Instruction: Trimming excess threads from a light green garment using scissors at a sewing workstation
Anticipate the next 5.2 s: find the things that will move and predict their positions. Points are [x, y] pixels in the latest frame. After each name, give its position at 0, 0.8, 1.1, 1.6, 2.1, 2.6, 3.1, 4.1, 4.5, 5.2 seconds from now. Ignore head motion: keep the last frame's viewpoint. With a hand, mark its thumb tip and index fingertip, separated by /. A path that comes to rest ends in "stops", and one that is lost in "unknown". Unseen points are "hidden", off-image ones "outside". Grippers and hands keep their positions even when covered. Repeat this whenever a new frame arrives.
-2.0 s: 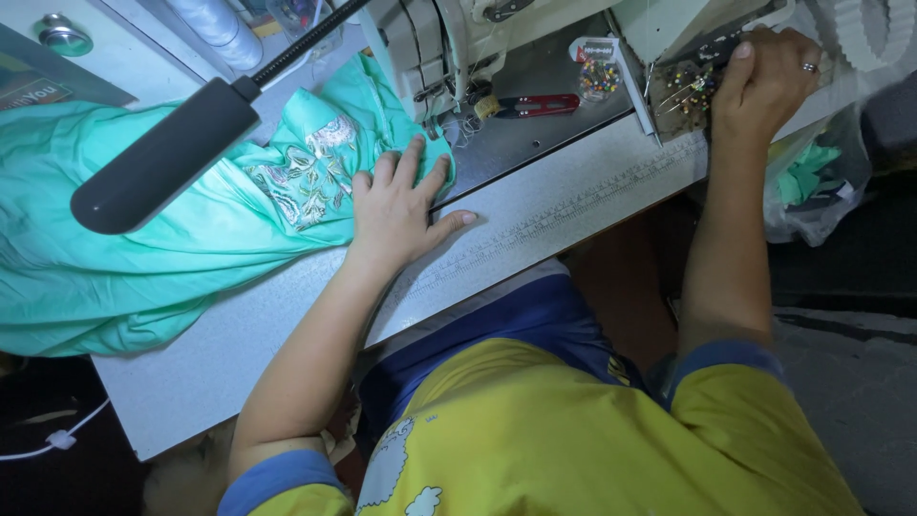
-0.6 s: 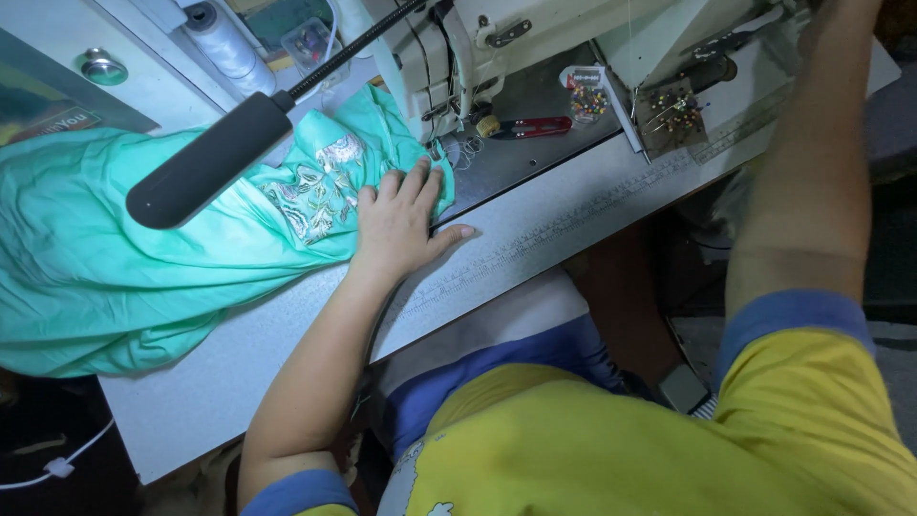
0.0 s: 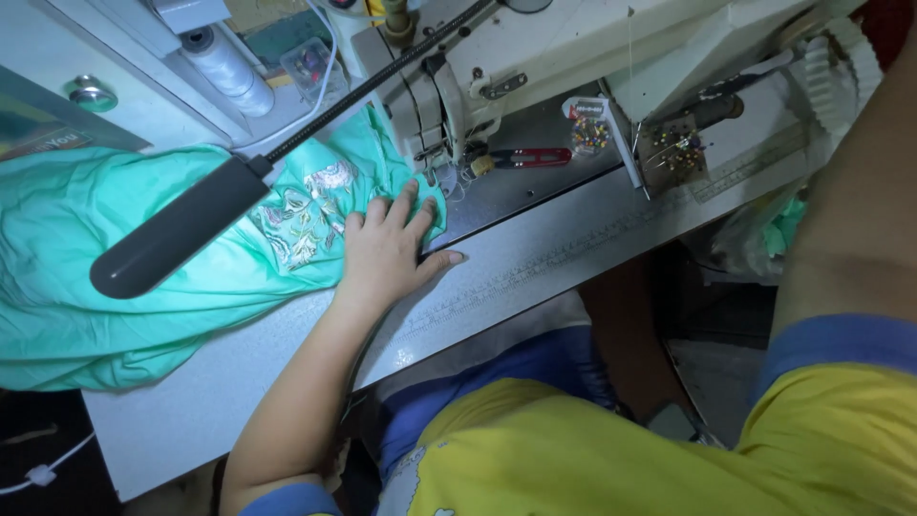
light green embroidered garment: [201, 272] [181, 276] [183, 279] [171, 272] [175, 273] [172, 275] [172, 273] [193, 283] stops
small red thread snips: [530, 156] [530, 156] [522, 184] [445, 235] [427, 231] [422, 200] hidden [473, 261] [480, 260] [459, 254]
left hand: [460, 256]/[431, 200] [416, 237]/[413, 207] [409, 249]/[407, 207] [392, 259]/[406, 216] [394, 254]/[397, 208] [369, 237]/[367, 237] [361, 233]/[359, 230] [448, 260]/[450, 250] [454, 263]/[452, 259] [434, 243]/[432, 239]
right hand: [814, 29]/outside [525, 194]/[519, 167] [532, 170]/[524, 159] [446, 241]/[455, 231] [427, 231]/[442, 235] [429, 213]/[448, 215] [420, 206]/[434, 217] [470, 260]/[485, 273] [471, 260]/[480, 269] [451, 256]/[474, 255]

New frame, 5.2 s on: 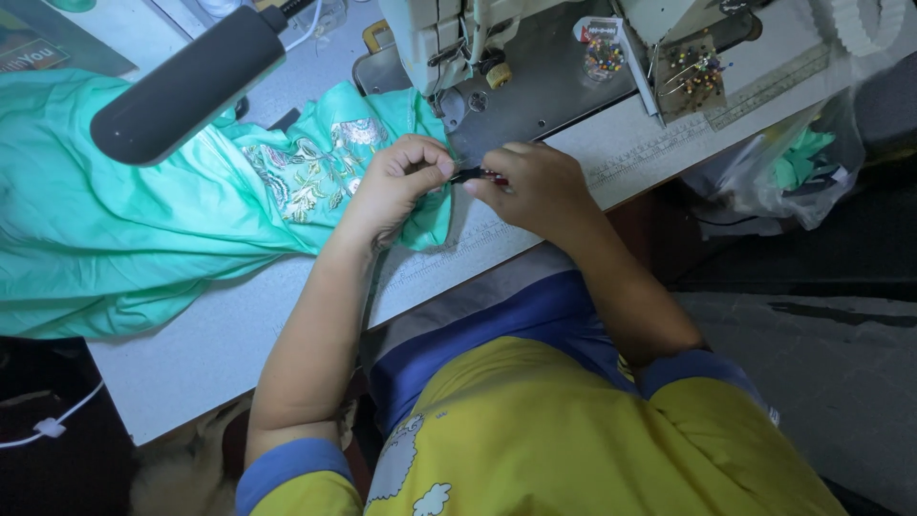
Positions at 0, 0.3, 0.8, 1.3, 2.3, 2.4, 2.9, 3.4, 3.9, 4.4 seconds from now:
light green embroidered garment: [203, 212] [204, 214] [206, 213] [214, 217] [232, 212] [224, 208] [189, 198] [195, 192] stops
small red thread snips: [481, 175] [483, 177] [482, 178] [553, 133] stops
left hand: [453, 169]/[450, 165] [452, 168]/[448, 167] [448, 163]/[445, 164] [450, 165]/[445, 164] [403, 165]/[418, 138] [399, 165]/[418, 135] [414, 154]/[405, 135] [409, 151]/[412, 125] [407, 143]/[408, 128] [413, 146]/[423, 121]
right hand: [472, 180]/[495, 180] [476, 185]/[499, 191] [473, 185]/[495, 183] [455, 173]/[455, 160] [832, 123]/[833, 102] [762, 128]/[745, 113] [467, 130]/[467, 110] [435, 104]/[442, 99] [443, 106]/[449, 124] [479, 123]/[484, 108]

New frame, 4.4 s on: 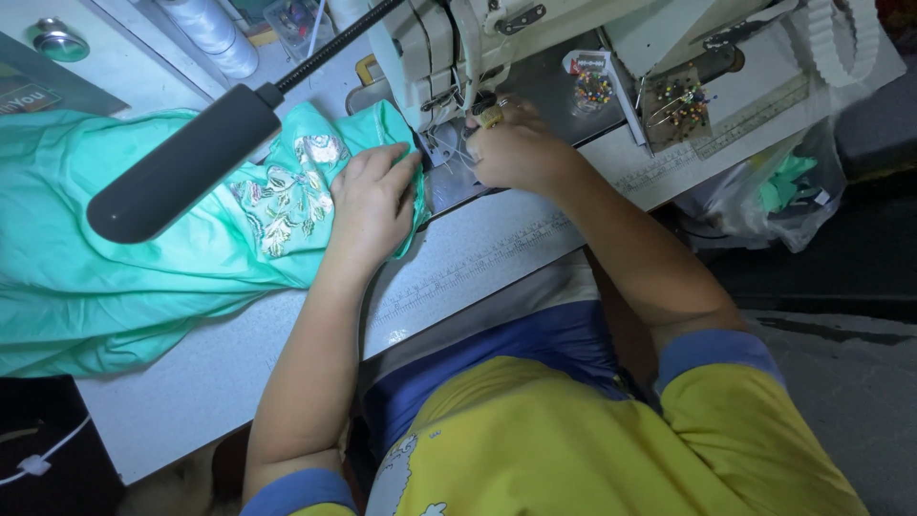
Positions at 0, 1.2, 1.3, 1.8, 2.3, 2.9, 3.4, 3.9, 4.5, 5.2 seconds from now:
light green embroidered garment: [193, 241] [185, 244] [186, 243] [182, 248] [176, 243] [132, 309] [98, 292] [189, 289] [154, 292] [151, 304]
left hand: [408, 187]/[418, 162] [418, 185]/[435, 163] [419, 186]/[435, 163] [405, 192]/[405, 183] [364, 170]/[338, 161] [246, 240]/[257, 236] [163, 140]/[193, 134] [196, 193]/[186, 178] [305, 223]/[265, 229] [285, 308]/[271, 336]
right hand: [474, 165]/[478, 148] [471, 174]/[452, 167] [470, 162]/[448, 148] [481, 154]/[473, 130] [540, 178]/[525, 159] [440, 271]/[428, 280] [449, 279]/[436, 290] [466, 247]/[453, 250] [497, 281]/[488, 278] [437, 272]/[413, 255]

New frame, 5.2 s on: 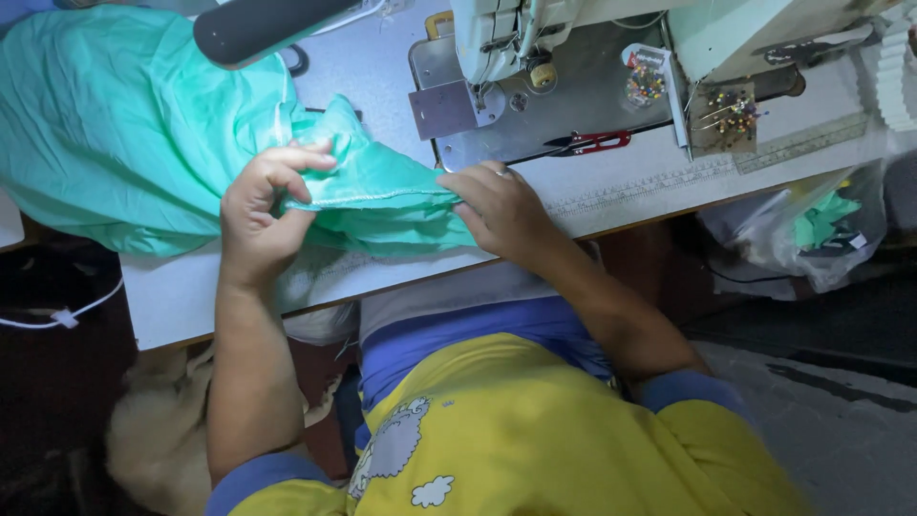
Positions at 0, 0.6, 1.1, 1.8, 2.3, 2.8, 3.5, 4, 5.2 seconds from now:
light green embroidered garment: [208, 151] [258, 166] [260, 161] [194, 148] [177, 136] [151, 205] [184, 184] [188, 184] [194, 182]
large pink-handled scissors: [292, 60] [292, 60] [292, 60] [292, 60] [292, 60] [292, 60] [303, 71] [310, 79] [512, 192]
left hand: [319, 188]/[303, 206] [409, 167]/[377, 135] [411, 159]/[422, 130] [420, 206]/[430, 194] [421, 209]/[426, 198] [426, 223]/[444, 190] [425, 215]/[433, 203] [424, 212]/[430, 203] [392, 176]/[395, 160]
right hand: [459, 204]/[441, 181] [492, 213]/[487, 212] [541, 184]/[533, 178] [308, 90]/[296, 83] [279, 123]/[250, 85] [197, 199]/[163, 202] [307, 76]/[272, 74] [329, 95]/[320, 76] [531, 251]/[539, 245]

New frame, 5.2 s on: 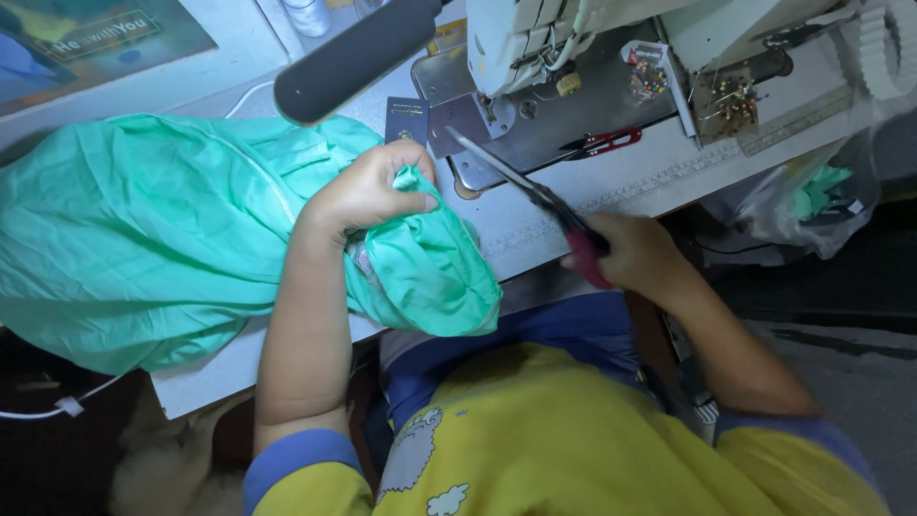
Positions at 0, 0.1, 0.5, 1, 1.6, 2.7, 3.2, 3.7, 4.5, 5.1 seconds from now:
light green embroidered garment: [229, 236] [233, 235] [254, 222] [271, 216] [269, 223] [280, 219] [275, 219] [275, 221] stops
large pink-handled scissors: [545, 201] [564, 226] [554, 284] [551, 291] [541, 298] [547, 296] [540, 292] [540, 294] [537, 291] [532, 286]
left hand: [433, 202]/[434, 185] [443, 204]/[439, 189] [452, 185]/[441, 168] [437, 207]/[465, 160] [457, 183]/[465, 175] [476, 206]/[469, 171] [471, 208]/[465, 176] [471, 211]/[463, 176] [468, 212]/[462, 171] [469, 212]/[459, 169]
right hand: [580, 260]/[585, 253] [581, 291]/[600, 282] [559, 355]/[579, 331] [559, 369]/[580, 340] [556, 361]/[586, 340] [554, 374]/[581, 348] [542, 365]/[570, 348] [543, 361]/[575, 351] [543, 363]/[568, 346] [535, 350]/[561, 337]

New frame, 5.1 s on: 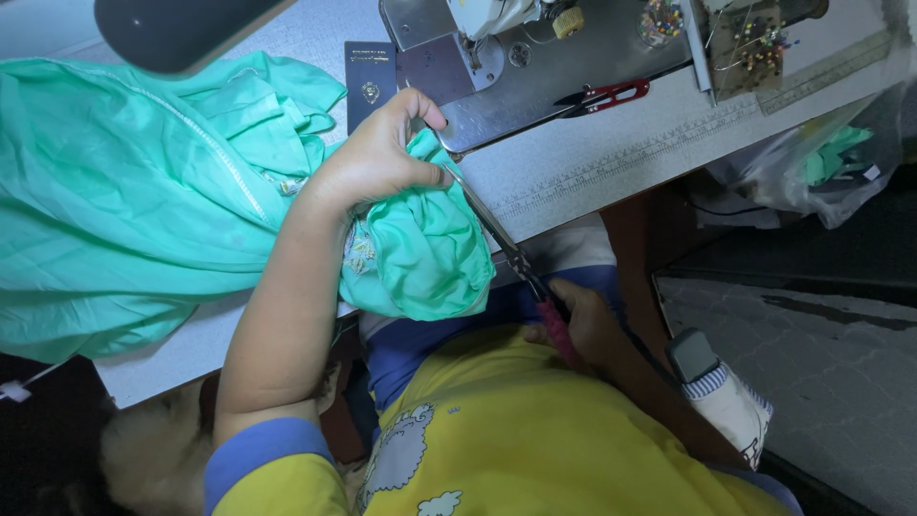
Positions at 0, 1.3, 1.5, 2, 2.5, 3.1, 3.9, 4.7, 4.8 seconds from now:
large pink-handled scissors: [521, 267] [520, 258] [521, 259] [526, 259] [524, 251] [530, 251] stops
left hand: [451, 184]/[439, 132] [445, 180]/[435, 122] [446, 182]/[438, 125] [440, 164]/[428, 110] [448, 173]/[437, 121] [441, 154]/[430, 108] [438, 146]/[434, 108] stops
right hand: [523, 332]/[552, 318] [524, 326]/[554, 311] [524, 328]/[553, 311] [531, 327]/[560, 317] [528, 322]/[535, 292] [535, 321]/[558, 304] [535, 319]/[535, 280] [538, 315]/[568, 303] [538, 315]/[562, 301]

